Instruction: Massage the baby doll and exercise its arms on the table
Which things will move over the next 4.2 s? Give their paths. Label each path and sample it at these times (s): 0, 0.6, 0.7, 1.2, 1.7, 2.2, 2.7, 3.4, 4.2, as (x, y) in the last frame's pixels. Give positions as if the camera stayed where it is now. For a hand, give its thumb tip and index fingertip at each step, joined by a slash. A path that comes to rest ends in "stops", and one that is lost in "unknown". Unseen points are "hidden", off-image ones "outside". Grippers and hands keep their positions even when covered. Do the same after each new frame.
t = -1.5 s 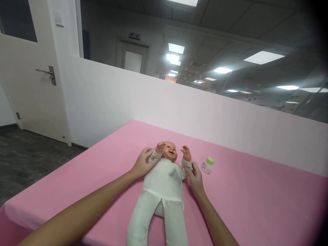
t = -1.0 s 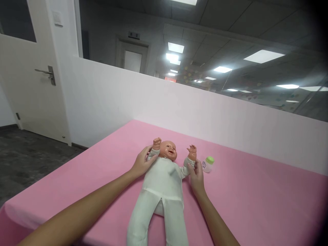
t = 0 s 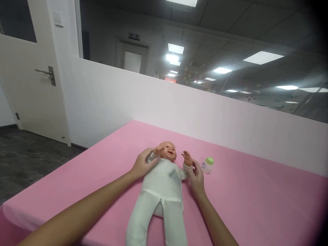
left hand: (158, 158)/(159, 150) (154, 158)/(158, 148) (154, 158)/(158, 149) (153, 158)/(158, 150) stops
right hand: (187, 166)/(187, 159) (188, 166)/(187, 159) (188, 166)/(187, 159) (187, 167)/(187, 159) (186, 168)/(187, 159) (183, 170)/(180, 159) (182, 169)/(179, 159) (183, 167)/(184, 161) (182, 167)/(182, 162)

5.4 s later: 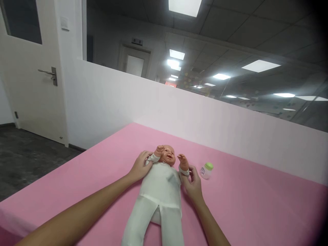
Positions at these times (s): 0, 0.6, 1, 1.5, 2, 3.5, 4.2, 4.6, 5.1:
right hand: (182, 172)/(183, 168) (183, 172)/(185, 167) (182, 175)/(179, 168) (182, 173)/(180, 168) (183, 175)/(180, 167) (184, 177)/(177, 166) (176, 177)/(175, 168) (177, 178)/(176, 168) (176, 176)/(177, 171)

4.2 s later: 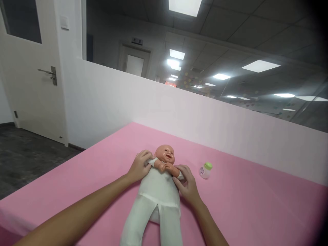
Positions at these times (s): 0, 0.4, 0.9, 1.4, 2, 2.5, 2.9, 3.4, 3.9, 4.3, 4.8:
left hand: (148, 164)/(154, 160) (148, 164)/(152, 161) (149, 165)/(152, 161) (149, 165)/(153, 162) (149, 164)/(153, 161) (148, 162)/(152, 159) (148, 163)/(153, 160) (148, 164)/(155, 158) (153, 168)/(161, 158) (157, 164)/(159, 155) (149, 166)/(160, 156)

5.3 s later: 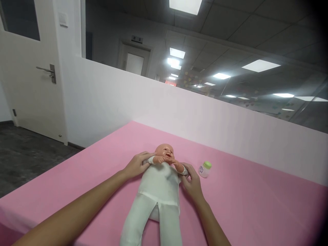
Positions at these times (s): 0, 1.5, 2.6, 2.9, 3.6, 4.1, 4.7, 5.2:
left hand: (148, 163)/(158, 155) (147, 161)/(158, 154) (152, 168)/(162, 157) (156, 166)/(163, 159) (158, 168)/(162, 160) stops
right hand: (183, 175)/(179, 165) (184, 176)/(179, 165) (177, 175)/(175, 169) (177, 176)/(176, 171) (177, 178)/(180, 174) (177, 179)/(177, 174) stops

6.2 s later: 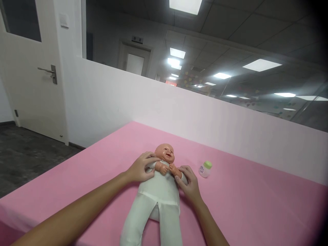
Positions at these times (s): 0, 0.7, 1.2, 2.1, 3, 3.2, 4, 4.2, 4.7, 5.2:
left hand: (153, 170)/(162, 161) (150, 164)/(161, 155) (148, 164)/(158, 159) (149, 160)/(155, 152) (147, 162)/(156, 154) (148, 162)/(155, 158) (149, 162)/(157, 156) (148, 162)/(157, 155) (150, 162)/(156, 159) (148, 161)/(154, 159)
right hand: (177, 175)/(177, 172) (181, 178)/(175, 166) (180, 177)/(175, 164) (184, 171)/(183, 161) (185, 173)/(181, 165) (185, 176)/(177, 167) stops

